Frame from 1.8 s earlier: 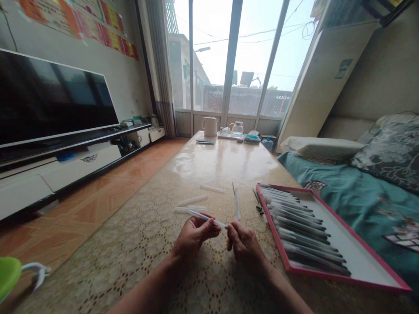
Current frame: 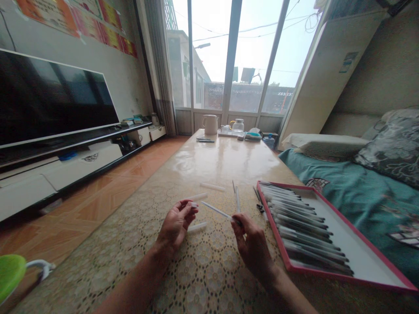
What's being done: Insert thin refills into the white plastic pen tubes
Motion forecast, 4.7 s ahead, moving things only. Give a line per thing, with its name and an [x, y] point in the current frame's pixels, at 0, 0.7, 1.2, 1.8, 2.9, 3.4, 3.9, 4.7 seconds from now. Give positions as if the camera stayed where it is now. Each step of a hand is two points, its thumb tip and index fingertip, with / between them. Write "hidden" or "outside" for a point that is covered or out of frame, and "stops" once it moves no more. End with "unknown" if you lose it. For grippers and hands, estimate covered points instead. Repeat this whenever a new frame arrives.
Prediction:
white plastic pen tube with black tip: [219, 212] [216, 222] [221, 225] [257, 197] hidden hidden hidden hidden
white plastic pen tube: [192, 229] [192, 229] [192, 229] [192, 229] [191, 227] [193, 226] [192, 217] [190, 204]
thin pen refill: [257, 195] [257, 195] [257, 195] [257, 195] [257, 195] [257, 195] [248, 197] [229, 201]
left hand: [194, 204]/[191, 202] [212, 217]/[209, 218] [218, 224]/[216, 225] [208, 214]/[206, 207] [194, 218]/[198, 215] [194, 226]/[198, 227] [209, 231]/[214, 225] [198, 207]/[197, 208]
right hand: [236, 223]/[231, 222] [229, 228]/[231, 232] [230, 231]/[233, 241] [262, 202]/[256, 199] [258, 199]/[255, 198] [265, 202]/[261, 202] unknown

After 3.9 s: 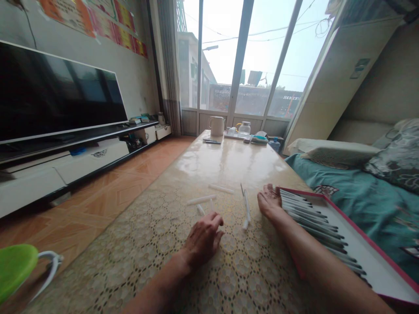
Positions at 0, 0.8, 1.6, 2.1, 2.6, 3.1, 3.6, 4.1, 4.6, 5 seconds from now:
white plastic pen tube: [205, 218] [204, 204] [209, 210] [211, 210] [216, 217] [216, 217] [217, 216] [218, 217] stops
thin pen refill: [259, 201] [242, 204] [229, 221] hidden hidden hidden hidden hidden hidden hidden
small black pen tip: hidden hidden [270, 218] [260, 218] [252, 218] [240, 224] stops
left hand: [221, 232]/[226, 227] [211, 207]/[210, 208] [218, 213]/[216, 212] [211, 212]/[210, 208] [216, 215]/[216, 214] [220, 216]/[217, 215] [219, 215]/[217, 215] [220, 215]/[218, 215] [222, 216]/[221, 217] [223, 216]/[221, 217]

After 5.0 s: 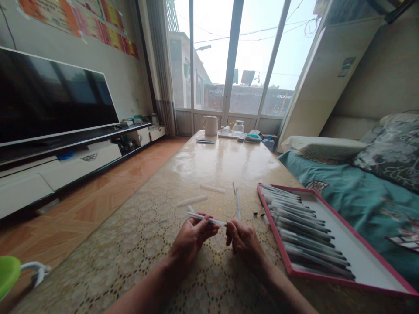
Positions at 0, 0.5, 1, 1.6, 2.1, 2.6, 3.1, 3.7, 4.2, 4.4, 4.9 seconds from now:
white plastic pen tube: [208, 219] [206, 218] [207, 218] [206, 218] [207, 219] [207, 220] [220, 213] [222, 210] [217, 215] [218, 216] [217, 223]
small white pen end cap: [191, 208] [191, 208] [191, 208] [191, 208] [191, 208] [191, 208] [193, 209] [196, 210] [198, 210] [200, 213] hidden
left hand: [211, 216]/[209, 218] [210, 216]/[209, 217] [210, 216]/[209, 218] [210, 216]/[209, 217] [211, 217]/[210, 218] [217, 222]/[215, 224] [188, 215]/[199, 207] [202, 211]/[202, 210] [200, 208]/[201, 210] [201, 209]/[200, 214] [210, 216]/[210, 227]
right hand: [228, 224]/[228, 237] [226, 227]/[226, 232] [228, 225]/[227, 235] [226, 226]/[225, 231] [226, 226]/[226, 236] [223, 230]/[221, 230] [229, 225]/[228, 231] [237, 218]/[233, 218] [235, 221]/[231, 222] [233, 222]/[230, 225] [227, 230]/[228, 236]

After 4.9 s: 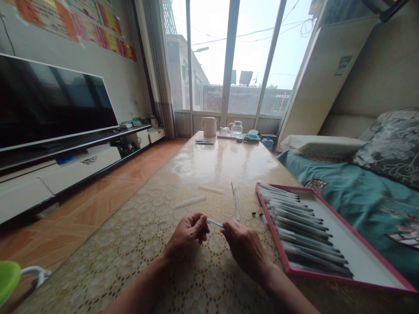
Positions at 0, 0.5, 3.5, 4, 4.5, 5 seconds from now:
left hand: [208, 216]/[208, 228] [211, 221]/[208, 230] [207, 215]/[208, 217] [207, 215]/[208, 217] [199, 210]/[201, 212] [188, 205]/[190, 207]

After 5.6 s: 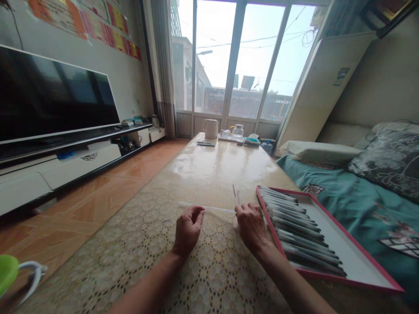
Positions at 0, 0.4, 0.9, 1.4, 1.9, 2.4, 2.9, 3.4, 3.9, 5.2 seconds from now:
white plastic pen tube: [192, 206] [187, 215] [182, 214] stops
white plastic pen tube: [221, 210] [222, 227] [199, 207] [195, 209] [190, 209] [188, 207] [204, 211] [198, 208] [204, 212] [209, 213]
thin pen refill: [234, 193] [234, 193] [234, 193] [234, 191] [228, 189] [221, 218] [219, 219] hidden hidden hidden
small black pen tip: [255, 215] [255, 215] [255, 215] [255, 215] [255, 215] [255, 215] [255, 215] [247, 217] [239, 218] [228, 220]
left hand: [205, 212]/[206, 211] [214, 230]/[220, 223] [204, 209]/[201, 209] [202, 207]/[199, 211] [198, 206]/[196, 209] [190, 206]/[191, 207] [208, 212]/[206, 212] [199, 210]/[198, 207] [205, 212]/[204, 210] [209, 214]/[208, 212]
right hand: [242, 215]/[237, 218] [235, 229]/[229, 231] [243, 218]/[238, 218] [239, 196]/[239, 196] [236, 198]/[234, 196] [234, 227]/[229, 226] [232, 226]/[227, 226] [260, 214]/[253, 212] [241, 217]/[238, 217] [228, 223]/[226, 221]

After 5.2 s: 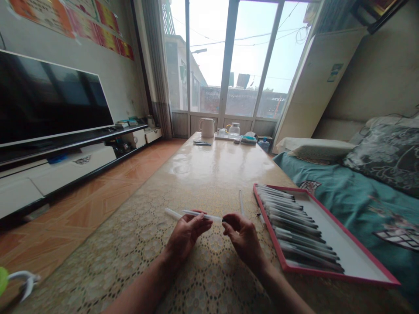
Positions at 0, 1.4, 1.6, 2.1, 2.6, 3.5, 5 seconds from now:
white plastic pen tube: [202, 215] [203, 216] [204, 216] [203, 216] [204, 216] [222, 209] [245, 215]
left hand: [205, 216]/[203, 214] [207, 215]/[204, 214] [207, 216]/[205, 215] [207, 216]/[205, 215] [207, 216]/[205, 215] [194, 207]/[192, 204] [182, 226]/[185, 214]
right hand: [224, 223]/[222, 222] [223, 223]/[221, 226] [225, 220]/[223, 233] [223, 222]/[222, 225] [224, 222]/[222, 229] [231, 217]/[228, 223] [253, 222]/[253, 214]

